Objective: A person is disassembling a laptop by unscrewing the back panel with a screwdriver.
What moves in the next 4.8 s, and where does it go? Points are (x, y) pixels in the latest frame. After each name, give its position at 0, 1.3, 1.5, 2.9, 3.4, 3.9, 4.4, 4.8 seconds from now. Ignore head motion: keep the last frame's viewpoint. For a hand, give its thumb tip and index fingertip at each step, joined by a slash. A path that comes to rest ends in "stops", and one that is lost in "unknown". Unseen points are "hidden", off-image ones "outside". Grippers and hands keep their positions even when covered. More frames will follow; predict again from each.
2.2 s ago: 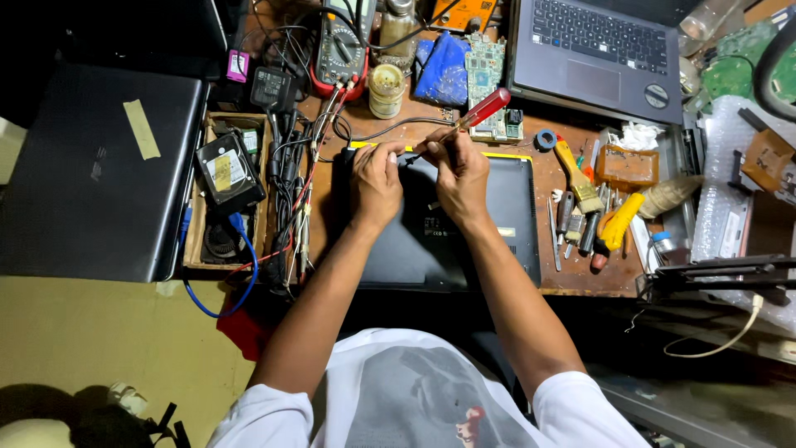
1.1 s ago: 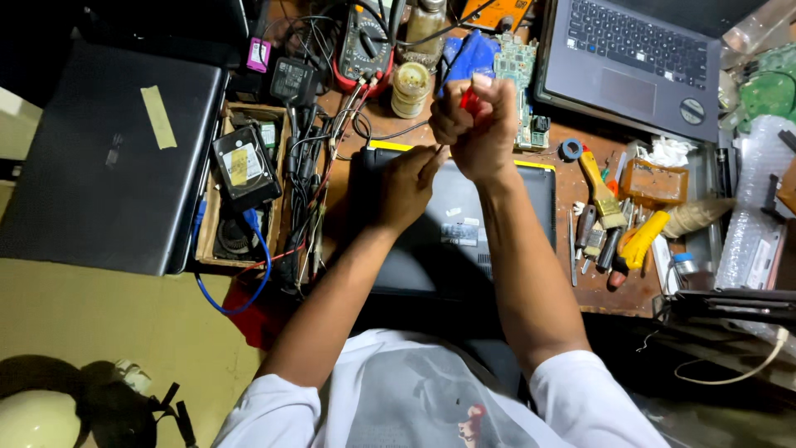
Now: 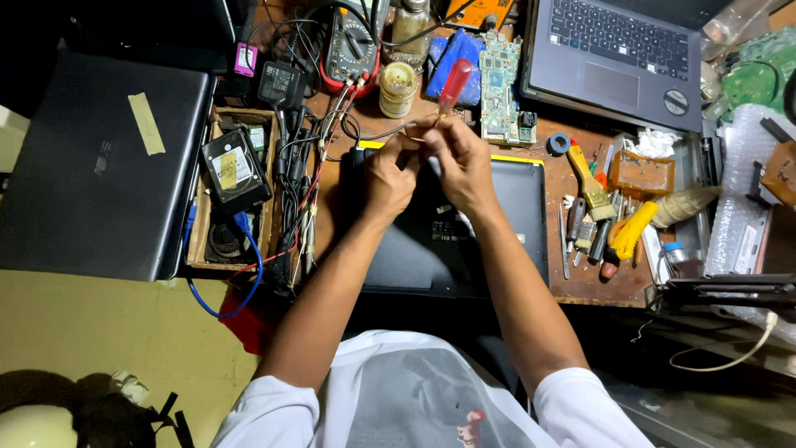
red-handled screwdriver: (442, 111) (444, 123) (446, 120) (435, 109) (385, 113) (379, 112) (350, 110) (344, 100)
left hand: (417, 150)/(424, 145) (398, 148)/(415, 137) (396, 148)/(414, 140) (341, 157)/(347, 141) (342, 174)/(350, 147) (355, 156)/(350, 132) (354, 150)/(376, 137) (356, 139)/(372, 138)
right hand: (426, 131)/(419, 129) (421, 141)/(426, 139) (422, 140)/(421, 136) (406, 128)/(405, 122) (374, 131)/(369, 127) (357, 132)/(360, 134) (361, 58)/(360, 82) (352, 56)/(344, 62)

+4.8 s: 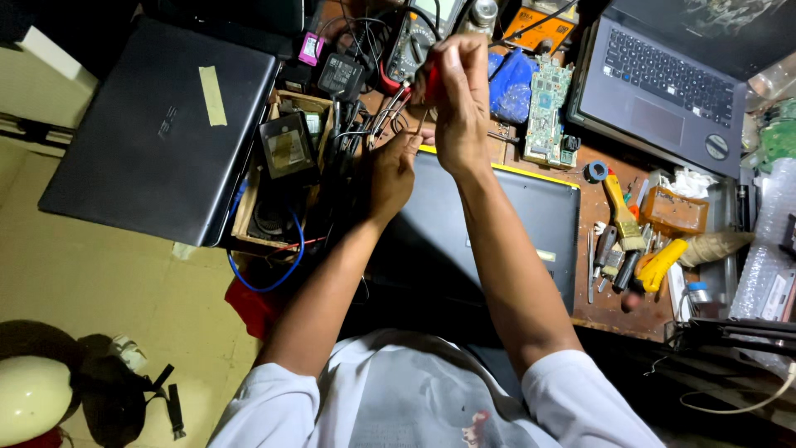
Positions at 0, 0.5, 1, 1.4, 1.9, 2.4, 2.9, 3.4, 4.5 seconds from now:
red-handled screwdriver: (430, 97) (438, 105) (441, 107) (428, 95) (435, 106) (431, 116) (440, 110) (453, 110) (525, 120)
left hand: (417, 138)/(432, 139) (422, 140)/(426, 139) (409, 152)/(417, 148) (413, 148)/(421, 138) (409, 155)/(420, 140) (413, 147)/(413, 141) (414, 138)/(417, 136) (401, 134)/(414, 137) (416, 145)/(424, 146)
right hand: (448, 57)/(437, 62) (413, 119)/(423, 120) (418, 118)/(416, 111) (417, 114)/(411, 110) (418, 122)/(410, 113) (415, 128)/(412, 119) (424, 124)/(417, 119) (430, 126)/(421, 113) (505, 124)/(503, 113)

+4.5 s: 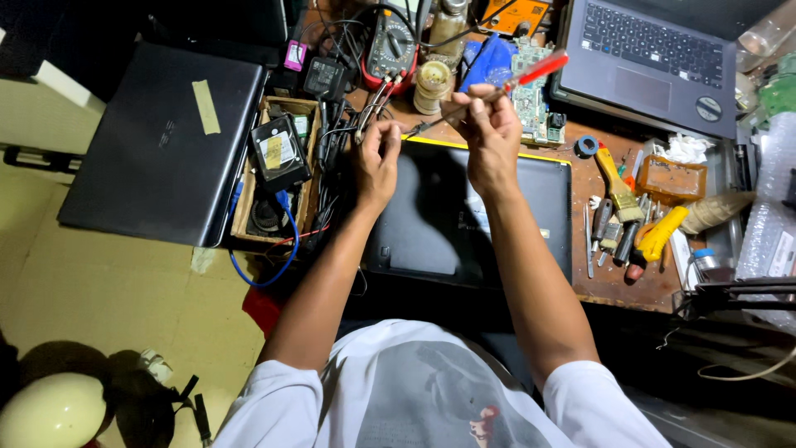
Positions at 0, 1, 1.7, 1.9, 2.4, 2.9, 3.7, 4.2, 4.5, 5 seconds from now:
red-handled screwdriver: (495, 93) (572, 197) (570, 205) (568, 204) (532, 197) (515, 199) (514, 202) (506, 208) (506, 205) (508, 212)
left hand: (395, 130)/(403, 131) (447, 184)/(459, 186) (458, 194)/(464, 193) (462, 197)/(469, 195) (498, 219)/(508, 225) (489, 223)/(490, 231) (500, 219)/(501, 224) (500, 225)/(493, 222) (494, 227)/(486, 227) (495, 228)/(488, 220)
right hand: (475, 99)/(474, 89) (565, 197)/(565, 192) (545, 207)/(545, 206) (540, 208)/(541, 207) (542, 191)/(534, 165) (530, 179)/(511, 183) (488, 211)/(494, 207) (493, 217)/(492, 214) (491, 218)/(485, 215) (486, 221)/(486, 212)

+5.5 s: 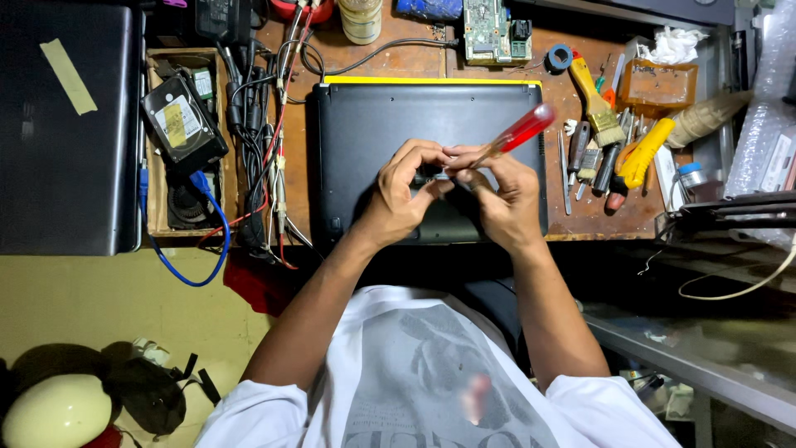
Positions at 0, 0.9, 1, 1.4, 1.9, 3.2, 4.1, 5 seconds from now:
red-handled screwdriver: (489, 149) (535, 133) (531, 136) (524, 138) (521, 135) (498, 136) (343, 141) (288, 180)
left hand: (452, 182)/(447, 167) (413, 175)/(414, 174) (414, 177)/(416, 176) (419, 181)/(423, 174) (417, 192)/(422, 179) (384, 190)/(379, 165) (312, 198)/(313, 182) (327, 186)/(325, 188)
right hand: (453, 170)/(450, 166) (495, 150)/(494, 141) (488, 152)/(487, 144) (478, 157)/(477, 150) (475, 155)/(474, 150) (460, 153)/(460, 148) (318, 173)/(314, 174) (283, 147)/(308, 173)

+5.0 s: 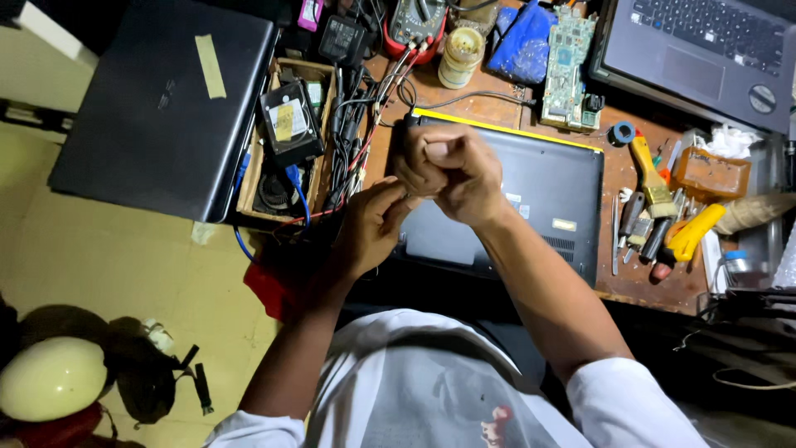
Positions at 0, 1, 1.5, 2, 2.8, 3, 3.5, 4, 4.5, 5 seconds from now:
red-handled screwdriver: (422, 178) (428, 166) (414, 174) (415, 171) (420, 172) (419, 163) (431, 168) (505, 137) (518, 143) (466, 184)
left hand: (420, 196)/(416, 197) (421, 191)/(412, 208) (419, 191)/(418, 193) (414, 190)/(413, 193) (425, 191)/(420, 196) (420, 189)/(411, 194) (405, 218)/(398, 193) (410, 210)/(405, 203) (412, 197)/(415, 195) (387, 220)/(403, 213)
right hand: (432, 149)/(435, 177) (462, 138)/(398, 152) (399, 186)/(418, 179) (406, 182)/(407, 183) (405, 185)/(394, 179) (398, 189)/(397, 179) (406, 188)/(401, 181) (465, 163)/(460, 155) (480, 162)/(478, 155) (425, 214)/(427, 206)

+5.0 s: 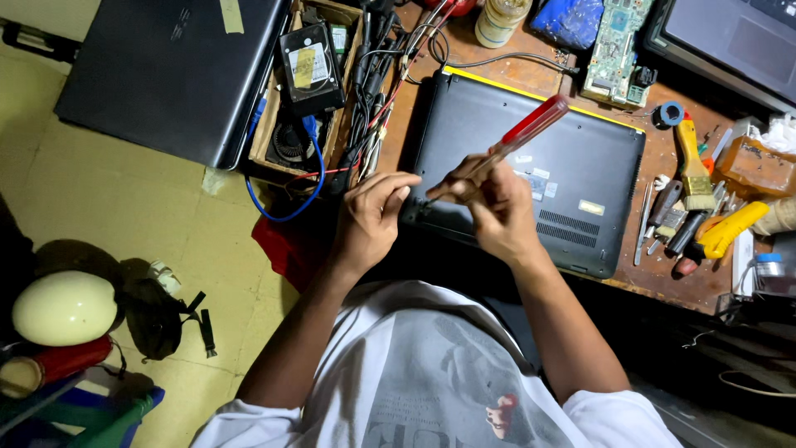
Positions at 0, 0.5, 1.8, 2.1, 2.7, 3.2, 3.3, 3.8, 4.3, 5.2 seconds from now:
red-handled screwdriver: (496, 153) (455, 168) (429, 211) (424, 201) (421, 205) (428, 203) (428, 205) (422, 196) (466, 165) (652, 199)
left hand: (406, 186)/(423, 180) (400, 203)/(418, 193) (420, 215)/(419, 222) (426, 213)/(409, 222) (422, 213)/(413, 219) (427, 214)/(413, 220) (429, 215)/(417, 224) (426, 212)/(414, 215) (410, 230)/(410, 200) (525, 206)/(536, 199)
right hand: (448, 182)/(451, 174) (421, 198)/(422, 200) (449, 198)/(403, 202) (405, 219)/(418, 215) (405, 223)/(407, 217) (410, 219)/(408, 213) (416, 216)/(410, 214) (409, 214)/(409, 210) (434, 192)/(426, 189) (592, 206)/(600, 202)

